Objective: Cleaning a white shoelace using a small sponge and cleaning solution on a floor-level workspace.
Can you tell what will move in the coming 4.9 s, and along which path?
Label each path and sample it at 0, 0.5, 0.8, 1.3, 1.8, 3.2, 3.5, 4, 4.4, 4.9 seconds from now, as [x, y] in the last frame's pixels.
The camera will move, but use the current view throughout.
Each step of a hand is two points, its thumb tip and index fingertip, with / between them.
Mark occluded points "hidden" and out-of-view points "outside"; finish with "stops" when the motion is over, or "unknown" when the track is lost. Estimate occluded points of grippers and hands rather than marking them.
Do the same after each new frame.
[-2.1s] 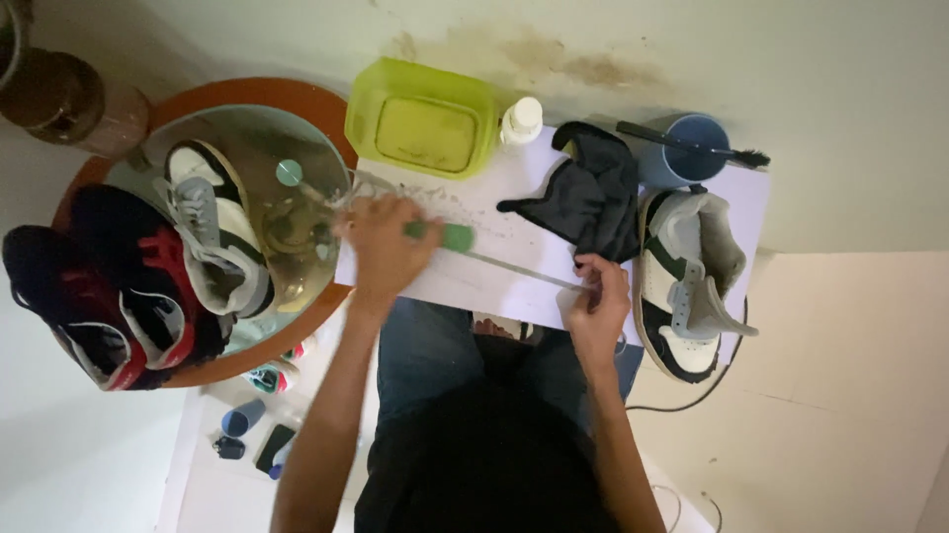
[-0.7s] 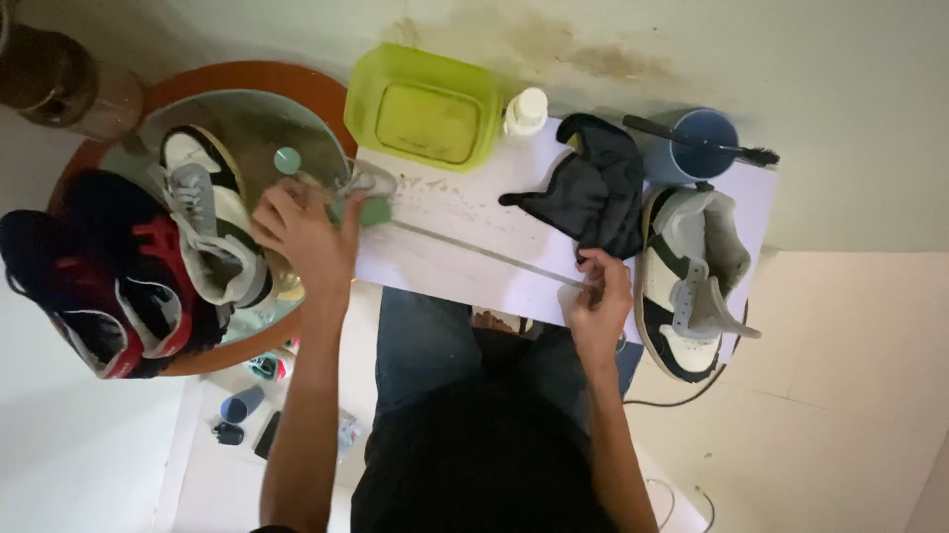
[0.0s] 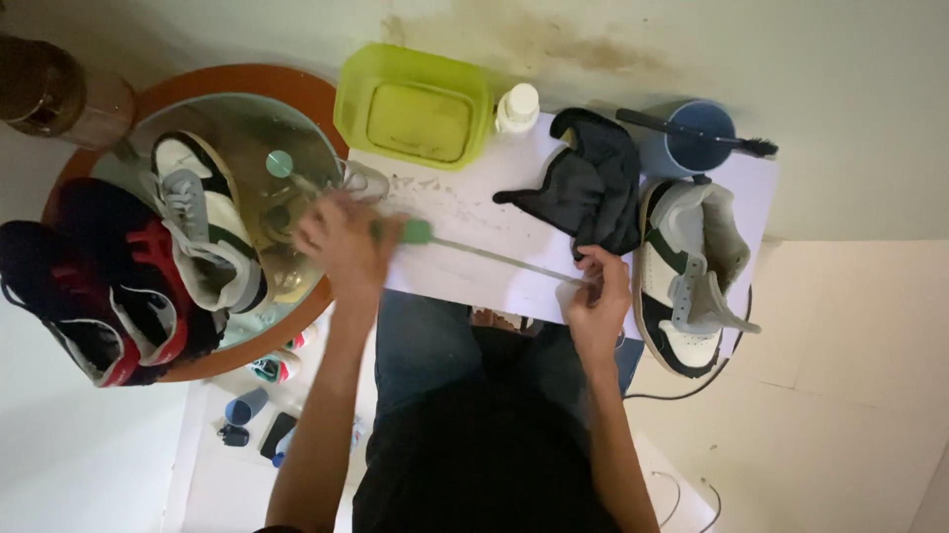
green scrub brush: [394, 230] [492, 255] [386, 229] [489, 254] [445, 235] [455, 244] [540, 267] [527, 263] [423, 241] [528, 267]
white shoelace: [460, 247] [432, 233] [458, 247] [402, 226] [486, 255] [497, 260] [443, 242] [432, 240] [469, 256] [434, 246]
left hand: [396, 220]/[368, 218] [508, 246]/[475, 249] [387, 225]/[361, 223] [506, 242]/[475, 244] [456, 219]/[424, 221] [456, 228]/[435, 241] [550, 255]/[524, 255] [539, 243]/[513, 252] [428, 232]/[405, 235] [543, 255]/[517, 255]
right hand: [586, 291]/[580, 252] [587, 291]/[580, 251] [586, 289]/[580, 250] [587, 289]/[580, 250] [586, 288]/[578, 250] [589, 288]/[606, 241] stops

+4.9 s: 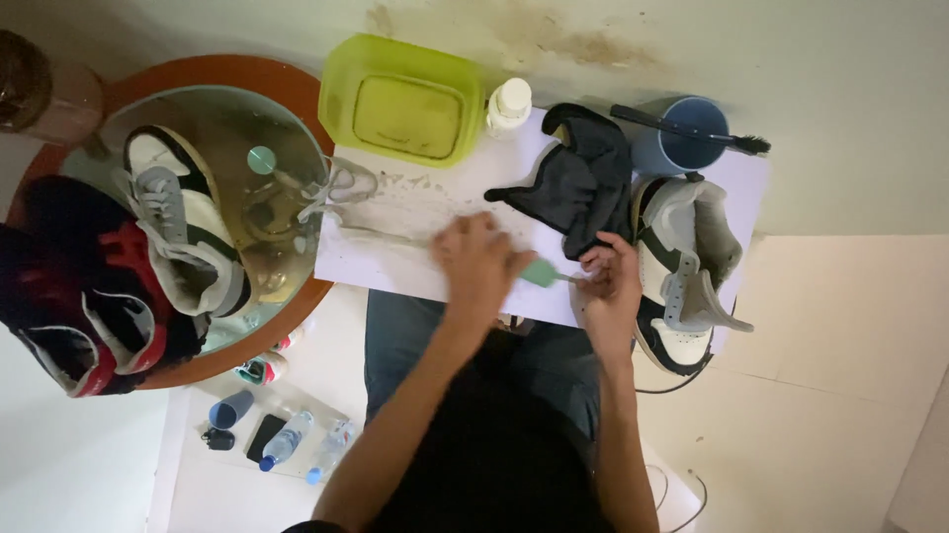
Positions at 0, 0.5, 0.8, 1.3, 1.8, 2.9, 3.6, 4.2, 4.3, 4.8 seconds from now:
green scrub brush: [520, 265] [507, 256] [469, 249] [548, 267] [418, 240] [484, 261] [499, 264] [546, 270] [516, 263] [494, 256]
white shoelace: [424, 244] [406, 238] [512, 266] [446, 250] [466, 256] [385, 245] [403, 244] [442, 251] [420, 248] [390, 240]
left hand: [535, 253]/[509, 253] [515, 239]/[492, 240] [468, 232]/[451, 233] [561, 255]/[528, 258] [413, 229]/[380, 226] [493, 250]/[463, 245] [513, 251]/[481, 251] [561, 259]/[529, 263] [532, 251]/[501, 253] [494, 230]/[468, 218]

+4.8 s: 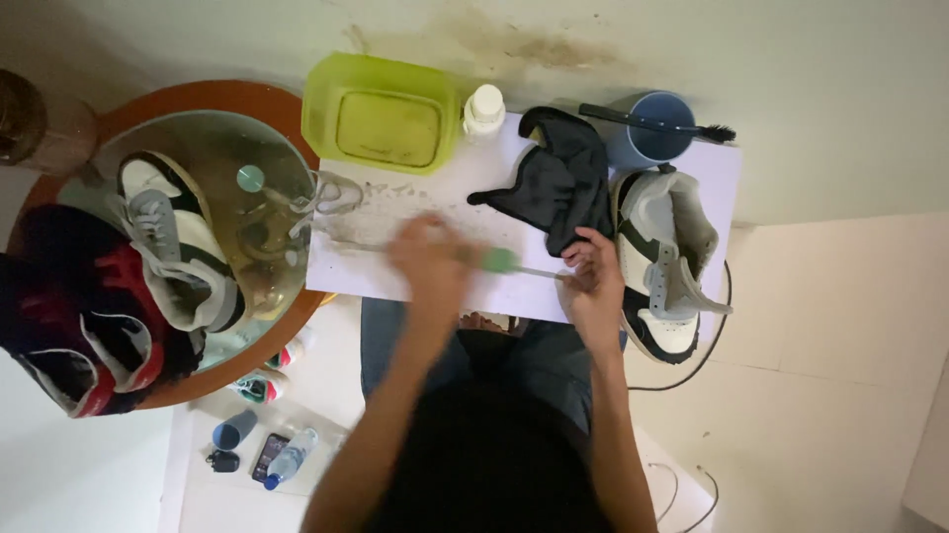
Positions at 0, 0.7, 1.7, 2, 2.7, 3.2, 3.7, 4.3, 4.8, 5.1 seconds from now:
green scrub brush: [479, 258] [497, 257] [501, 283] [521, 284] [521, 282] [524, 278] [506, 276] [460, 267] [444, 269] [447, 275]
white shoelace: [378, 249] [399, 249] [436, 258] [438, 258] [443, 258] [442, 259] [437, 257] [423, 256] stops
left hand: [478, 232]/[452, 222] [481, 244]/[473, 236] [501, 292]/[499, 296] [516, 294]/[517, 284] [536, 281]/[514, 278] [530, 278]/[515, 265] [514, 271]/[500, 263] [470, 261]/[456, 253] [456, 258]/[443, 258] [464, 260]/[444, 272]

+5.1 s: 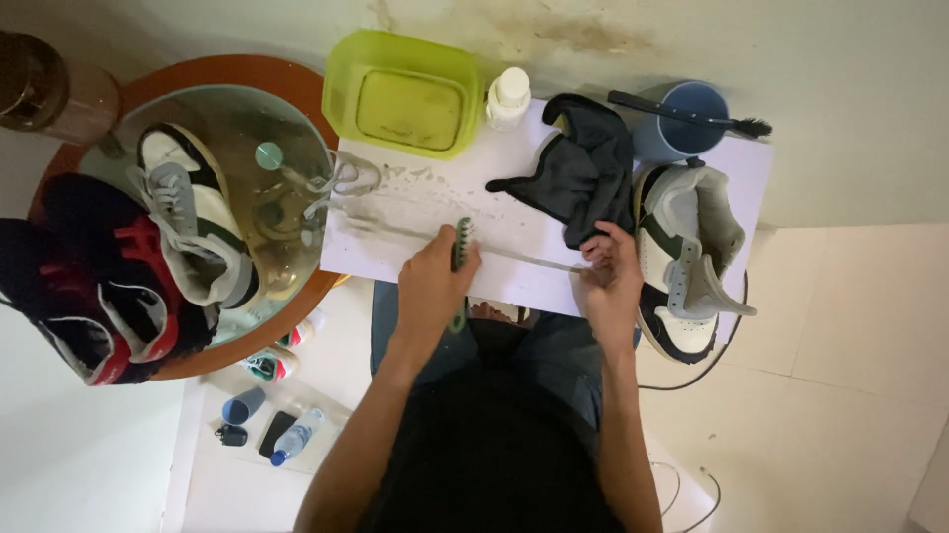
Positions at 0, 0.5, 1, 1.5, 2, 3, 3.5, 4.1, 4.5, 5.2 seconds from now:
green scrub brush: [460, 259] [541, 269] [536, 263] [532, 263] [535, 274] [473, 248] [434, 240] [432, 250] [453, 258] [415, 251]
white shoelace: [430, 237] [442, 241] [439, 241] [442, 239] [441, 239] [437, 237] [455, 244] [458, 245] [434, 240] [442, 241]
left hand: [478, 245]/[457, 256] [546, 279]/[540, 270] [531, 270]/[525, 268] [545, 269]/[523, 256] [550, 278]/[526, 271] [483, 244]/[466, 250] [448, 233]/[427, 250] [453, 241]/[432, 250] [468, 249]/[453, 250] [437, 245]/[413, 256]
right hand: [583, 272]/[598, 224] [583, 269]/[598, 223] [581, 271]/[595, 224] [582, 270]/[596, 223] [560, 260]/[591, 222] [566, 259]/[593, 221] stops

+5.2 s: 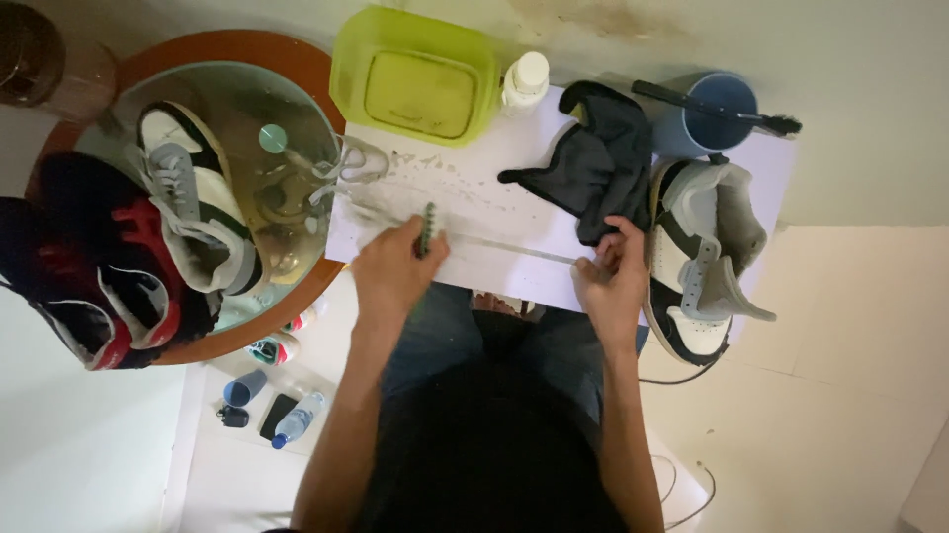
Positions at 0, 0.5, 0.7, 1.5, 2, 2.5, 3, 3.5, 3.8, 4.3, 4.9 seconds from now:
green scrub brush: [424, 243] [539, 260] [538, 261] [525, 265] [491, 248] [425, 233] [429, 238] [449, 244] [459, 241] [427, 227] [458, 235]
white shoelace: [452, 234] [445, 234] [443, 235] [448, 231] [451, 230] [458, 234] [459, 229] [438, 222] [442, 216] [456, 217] [444, 210]
left hand: [447, 238]/[422, 249] [551, 276]/[534, 265] [543, 274]/[536, 248] [518, 282]/[523, 251] [485, 275]/[489, 243] [425, 253]/[422, 221] [426, 260]/[424, 233] [439, 267]/[446, 251] [454, 265]/[457, 253] [425, 250]/[428, 231] [454, 257]/[457, 237]
right hand: [581, 261]/[607, 221] [581, 260]/[608, 220] [581, 261]/[608, 219] [586, 260]/[608, 221] [590, 261]/[608, 220] [593, 262]/[604, 225] [596, 259]/[599, 228] [597, 264]/[590, 231] stops

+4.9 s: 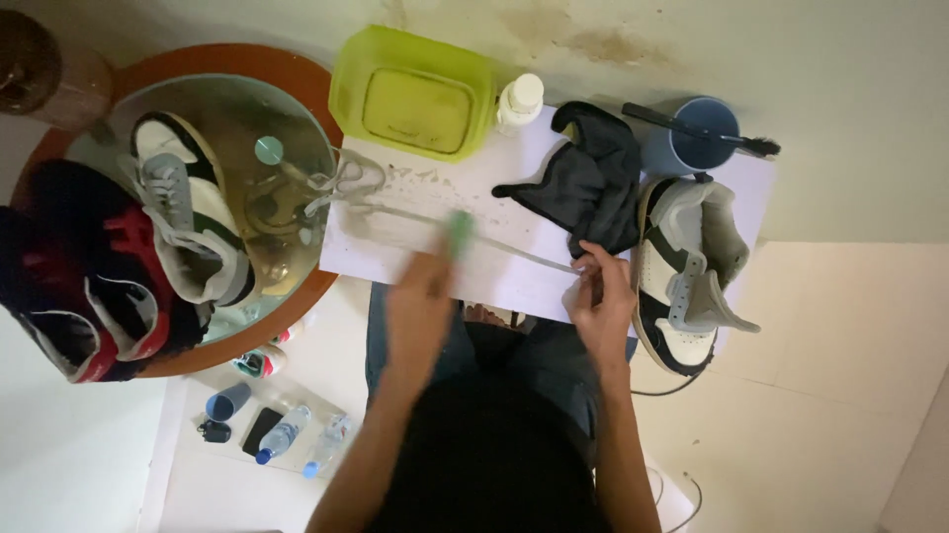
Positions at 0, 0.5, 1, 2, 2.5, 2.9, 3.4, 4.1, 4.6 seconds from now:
green scrub brush: [452, 247] [443, 240] [446, 261] [452, 251] [426, 247] [419, 248] [432, 251] [424, 119] [421, 134]
white shoelace: [439, 222] [468, 231] [442, 221] [439, 229] [455, 232] [455, 232] [424, 221] [448, 225] [448, 225]
left hand: [449, 269]/[451, 249] [440, 262]/[446, 255] [443, 276]/[442, 245] [453, 269]/[451, 238] [431, 265]/[423, 234] [410, 265]/[412, 236] [419, 257]/[419, 230] [412, 122]/[418, 104] [418, 142]/[413, 119]
right hand: [589, 277]/[581, 247] [579, 267]/[574, 237] [558, 271]/[552, 256] [563, 279]/[547, 270] [564, 277]/[550, 271] [566, 277]/[551, 273] [570, 276]/[551, 273] [508, 177]/[503, 167] [476, 162]/[471, 163]

